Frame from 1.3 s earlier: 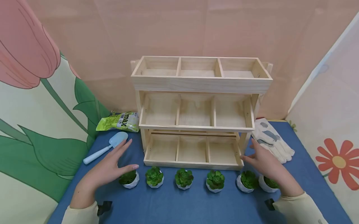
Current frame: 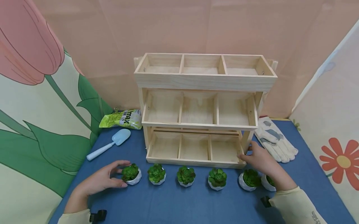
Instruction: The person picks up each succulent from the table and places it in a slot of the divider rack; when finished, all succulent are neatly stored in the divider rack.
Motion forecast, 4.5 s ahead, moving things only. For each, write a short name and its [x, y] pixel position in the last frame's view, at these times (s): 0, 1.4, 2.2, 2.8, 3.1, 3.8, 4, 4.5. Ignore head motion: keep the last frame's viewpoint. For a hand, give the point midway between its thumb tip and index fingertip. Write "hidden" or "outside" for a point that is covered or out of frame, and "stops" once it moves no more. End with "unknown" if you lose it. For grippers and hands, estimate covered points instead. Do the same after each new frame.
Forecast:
green succulent in white pot: [132, 174] [132, 174] [131, 174] [131, 168] [134, 161] [147, 148] [152, 147] [164, 145]
left hand: [126, 171] [129, 174] [129, 174] [128, 167] [131, 160] [144, 148] [149, 146] [162, 144]

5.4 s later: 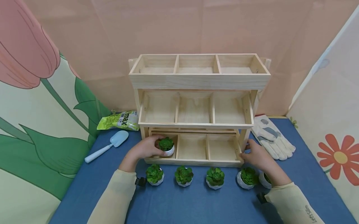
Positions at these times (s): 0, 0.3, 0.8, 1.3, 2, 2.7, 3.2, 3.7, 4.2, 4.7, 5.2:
left hand: [165, 146] [165, 146] [165, 147] [163, 145] [147, 148] [140, 162] [146, 172] [150, 173] [152, 174] stops

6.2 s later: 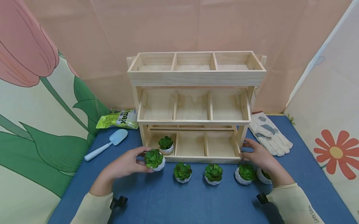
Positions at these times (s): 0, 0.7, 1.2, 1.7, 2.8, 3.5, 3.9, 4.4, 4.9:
green succulent in white pot: [155, 161] [169, 148] [180, 143] [188, 141] [195, 144] stops
left hand: [151, 161] [165, 150] [176, 144] [183, 140] [192, 142] [192, 143] [191, 140] [176, 147] [168, 162]

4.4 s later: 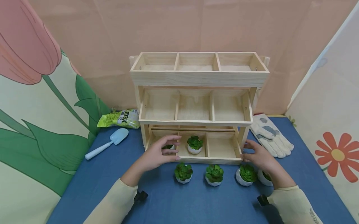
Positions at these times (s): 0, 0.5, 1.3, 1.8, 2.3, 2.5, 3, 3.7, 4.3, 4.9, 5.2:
left hand: [177, 148] [169, 162] [176, 168] [178, 170] [180, 172] [181, 172] [183, 173] [183, 173] [183, 174] [182, 170] [183, 167]

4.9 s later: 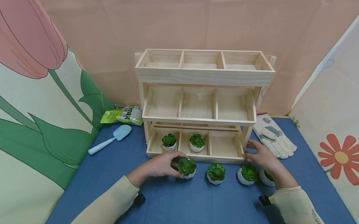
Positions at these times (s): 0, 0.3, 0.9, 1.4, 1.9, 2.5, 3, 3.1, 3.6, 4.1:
green succulent in white pot: [187, 167] [187, 165] [192, 157] [203, 148] [215, 143] [226, 142] [228, 143] [228, 144] [230, 145] [231, 146]
left hand: [184, 168] [185, 164] [189, 157] [199, 149] [211, 143] [222, 141] [225, 144] [226, 144] [227, 145] [226, 150]

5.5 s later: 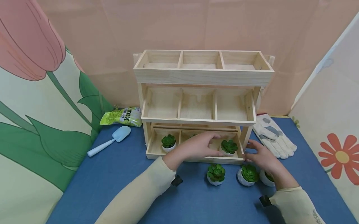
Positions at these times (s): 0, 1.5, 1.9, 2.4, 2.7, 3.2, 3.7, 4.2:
left hand: [220, 145] [144, 140] [146, 142] stops
right hand: [242, 147] [243, 147] [245, 148] [245, 147] [241, 148] [230, 159] [222, 169] [217, 172]

